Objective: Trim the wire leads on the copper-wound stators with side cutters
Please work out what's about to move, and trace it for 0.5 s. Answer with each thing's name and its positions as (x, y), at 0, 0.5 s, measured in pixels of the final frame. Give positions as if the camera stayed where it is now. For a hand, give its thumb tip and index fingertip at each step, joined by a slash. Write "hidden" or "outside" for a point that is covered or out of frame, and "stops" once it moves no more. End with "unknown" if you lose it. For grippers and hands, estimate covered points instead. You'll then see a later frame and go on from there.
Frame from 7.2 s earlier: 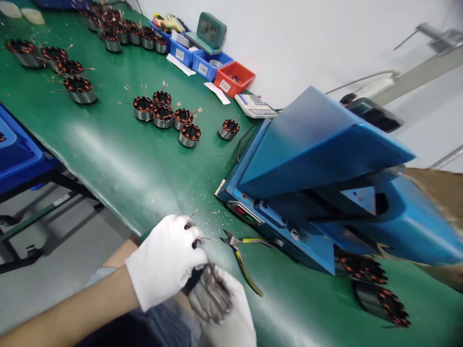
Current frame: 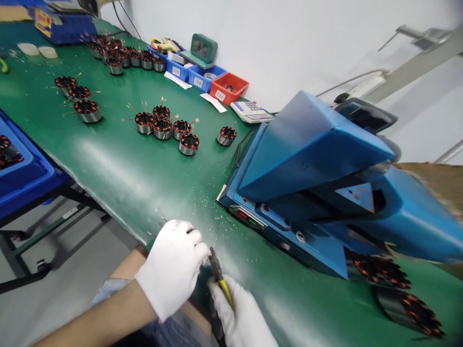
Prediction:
yellow-handled side cutters: (219, 277) (251, 273)
right hand: (211, 281)/(210, 277) (243, 271)/(238, 258)

